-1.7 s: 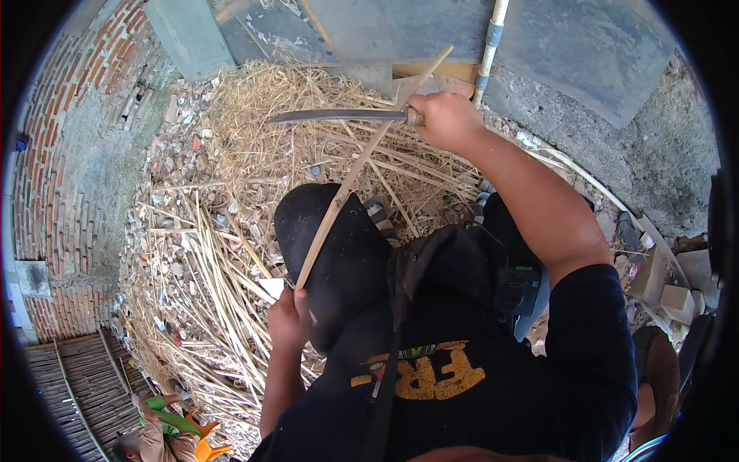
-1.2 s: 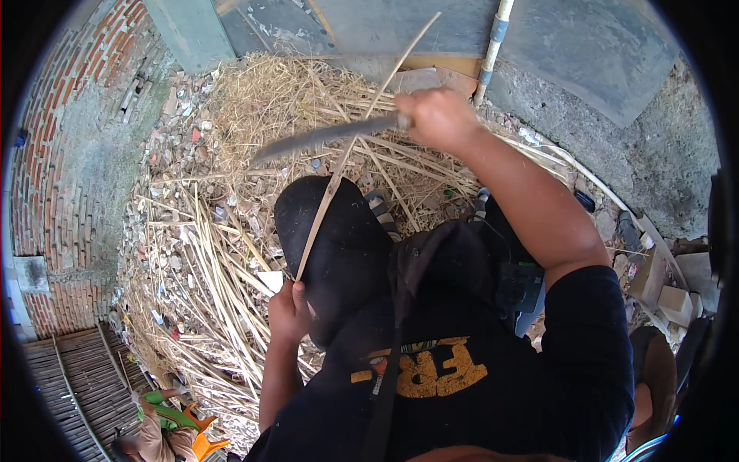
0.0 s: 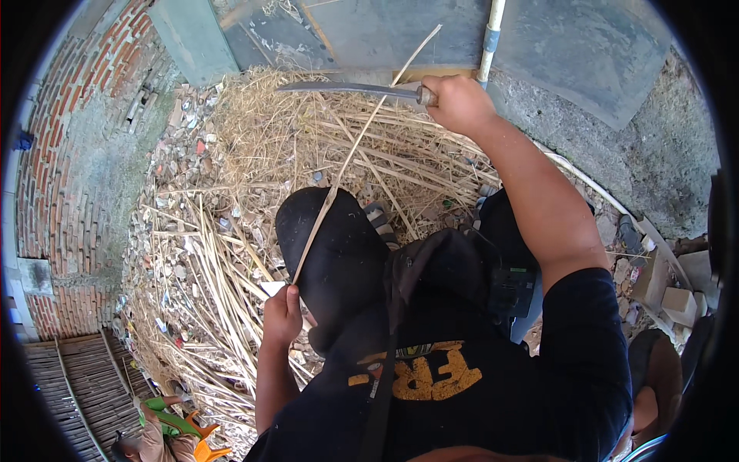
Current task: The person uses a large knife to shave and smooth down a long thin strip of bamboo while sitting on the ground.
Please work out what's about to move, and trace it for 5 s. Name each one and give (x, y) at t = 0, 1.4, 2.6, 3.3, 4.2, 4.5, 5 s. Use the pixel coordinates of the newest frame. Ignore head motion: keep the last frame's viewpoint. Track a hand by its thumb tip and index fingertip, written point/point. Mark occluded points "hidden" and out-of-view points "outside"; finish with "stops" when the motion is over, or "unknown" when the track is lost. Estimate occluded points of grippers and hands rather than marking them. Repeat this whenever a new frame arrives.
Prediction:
large knife with wooden handle: (364, 89) (384, 80) (369, 85) (386, 41) (354, 86) (445, 15) (440, 6)
thin bamboo strip: (343, 170) (347, 162) (327, 176) (278, 198) (202, 161) (199, 229) hidden
left hand: (294, 284)/(299, 301) (294, 285)/(297, 299) (273, 308)/(281, 331) (232, 263)/(217, 272) (274, 162)/(244, 155) (201, 246)/(187, 252) (306, 342)/(297, 347)
right hand: (433, 108)/(426, 94) (449, 99)/(443, 87) (444, 96)/(441, 83) (420, 99)/(429, 86) (407, 148)/(400, 120) (447, 94)/(450, 85) (449, 76)/(452, 67)

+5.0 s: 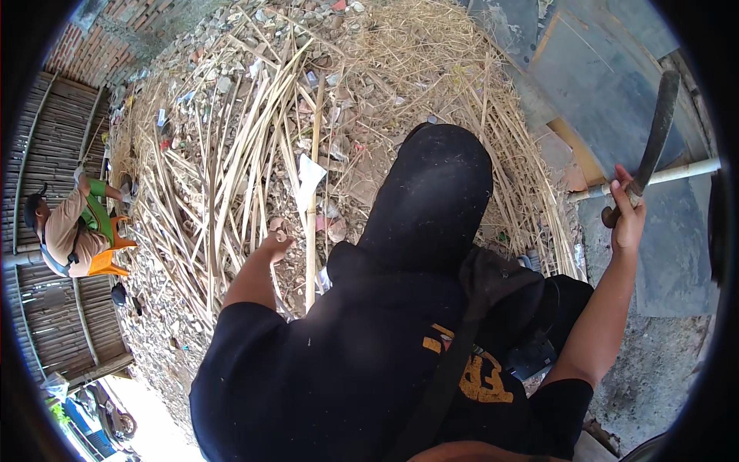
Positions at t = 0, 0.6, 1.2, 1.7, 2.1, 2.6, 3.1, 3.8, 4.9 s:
large knife with wooden handle: (652, 148) (646, 184) (640, 185) (633, 185) (631, 179) (622, 180) (606, 174) stops
long thin bamboo strip: hidden hidden hidden hidden hidden hidden (237, 187) (195, 179) (222, 18)
straight flat bamboo slat: (312, 202) (312, 202) (316, 196) (310, 192) (298, 194) (323, 182) stops
left hand: (294, 238)/(278, 234) (319, 242)/(310, 244) (322, 237)/(311, 241) (299, 232)/(294, 241) (273, 232)/(267, 241) (272, 241)/(271, 249) (240, 245)/(233, 239) (183, 210)/(177, 202) (162, 150)/(163, 155)
right hand: (617, 183)/(618, 177) (620, 222)/(621, 219) (616, 222)/(619, 221) (611, 220)/(614, 219) (609, 221)/(610, 218) (603, 222)/(605, 220) (596, 227)/(602, 223) stops

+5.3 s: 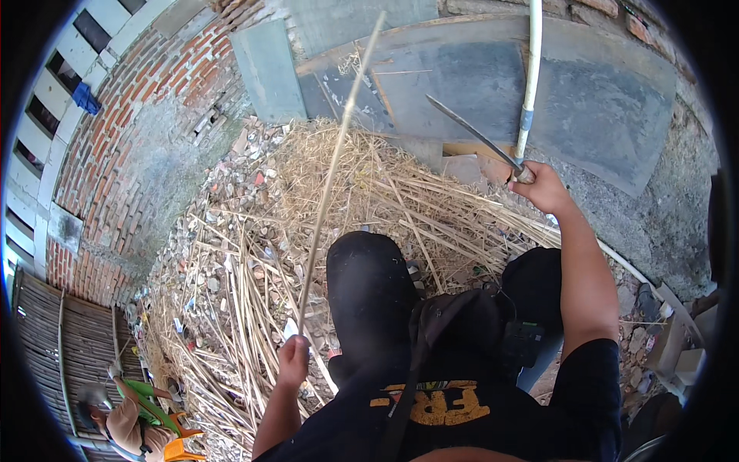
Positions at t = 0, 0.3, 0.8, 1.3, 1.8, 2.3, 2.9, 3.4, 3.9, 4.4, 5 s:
large knife with wooden handle: (485, 140) (444, 160) (390, 198) (392, 203) (387, 221) (400, 186) (406, 172) (410, 170) (401, 191) (399, 207) (425, 139)
long thin bamboo strip: (330, 179) (402, 191) (415, 190) (406, 198) (416, 202) (411, 205) (413, 196) (414, 200) (414, 206) (413, 207) (414, 200)
left hand: (299, 337)/(309, 347) (333, 345)/(336, 356) (333, 341)/(334, 353) (336, 337)/(335, 348) (334, 337)/(330, 347) (334, 331)/(333, 345) (330, 329)/(331, 341) (324, 335)/(319, 351) stops
right hand: (512, 187)/(518, 180) (484, 196)/(489, 182) (459, 201)/(453, 189) (461, 209)/(456, 200) (454, 212)/(450, 204) (463, 195)/(459, 188) (471, 185)/(468, 176) (474, 183)/(471, 175) (465, 196)/(461, 191) (463, 197)/(456, 191) (475, 171)/(475, 158)

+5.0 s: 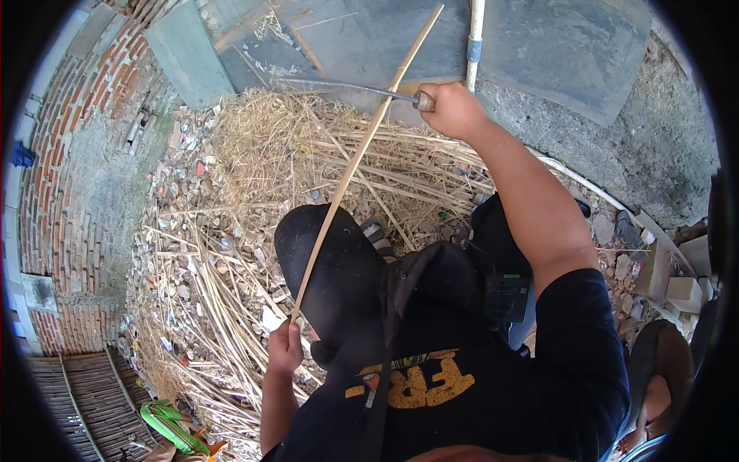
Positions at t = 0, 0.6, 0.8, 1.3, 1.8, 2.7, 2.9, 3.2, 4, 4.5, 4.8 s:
large knife with wooden handle: (358, 88) (397, 46) (386, 49) (341, 124) (337, 119) (338, 137) (350, 106) (338, 164) (347, 116) (352, 111) (341, 128)
long thin bamboo strip: (358, 157) (367, 162) (367, 159) (363, 165) (354, 162) (359, 166) (362, 165) (370, 169) (361, 162) stops
left hand: (295, 322)/(298, 337) (301, 332)/(287, 325) (309, 324)/(295, 313) (303, 333)/(308, 344) (303, 321)/(309, 328) (306, 315)/(311, 330) stops
right hand: (423, 114)/(420, 100) (404, 110)/(405, 102) (400, 120)/(399, 111) (402, 146)/(385, 115) (406, 137)/(402, 113) (414, 139)/(409, 132) (423, 122)/(418, 116) (418, 149)/(408, 143) (424, 126)/(419, 119) (428, 122)/(422, 112) (420, 133)/(410, 120)

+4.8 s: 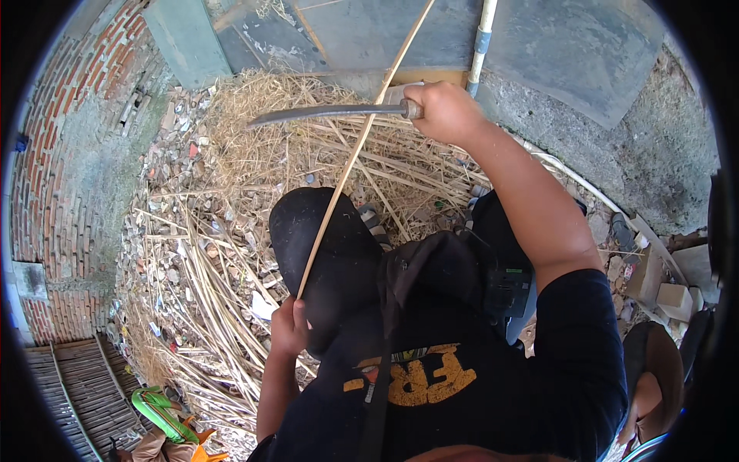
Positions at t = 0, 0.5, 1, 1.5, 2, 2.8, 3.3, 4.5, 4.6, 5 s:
large knife with wooden handle: (341, 110) (335, 119) (330, 157) (343, 104) (351, 81) (345, 87) (338, 143) (340, 116) (339, 122) (337, 122)
long thin bamboo strip: (358, 148) (354, 145) (354, 150) (360, 144) (358, 145) (356, 145) (366, 161) (362, 158) stops
left hand: (301, 298)/(304, 312) (298, 301)/(299, 317) (298, 302)/(299, 317) (300, 300)/(300, 314) (295, 302)/(298, 317) (293, 301)/(298, 317) (302, 323)/(308, 330) stops
right hand: (422, 118)/(412, 105) (419, 122)/(407, 110) (411, 128)/(403, 122) (426, 112)/(417, 105) (424, 92)/(424, 90) (427, 101)/(420, 94) (425, 133)/(419, 123) (419, 120)/(412, 109) (421, 124)/(414, 114) (420, 117)/(413, 109)

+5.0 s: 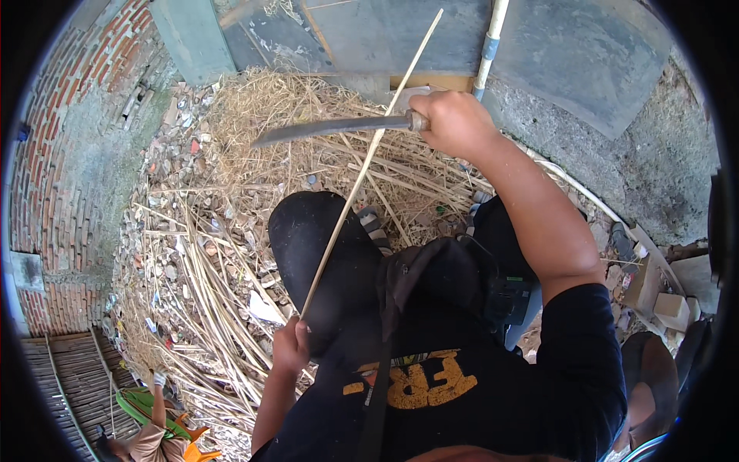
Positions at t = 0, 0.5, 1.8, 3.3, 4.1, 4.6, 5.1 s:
large knife with wooden handle: (344, 125) (343, 153) (356, 135) (367, 85) (403, 41) (372, 65) (412, 44)
long thin bamboo strip: (368, 159) (372, 165) (376, 157) (362, 149) (362, 150) (356, 147) (368, 147)
right hand: (427, 123)/(420, 115) (424, 135)/(413, 123) (440, 124)/(432, 115) (444, 103)/(438, 94) (457, 93)/(454, 84) (440, 100)/(437, 88) (442, 88)/(446, 79)

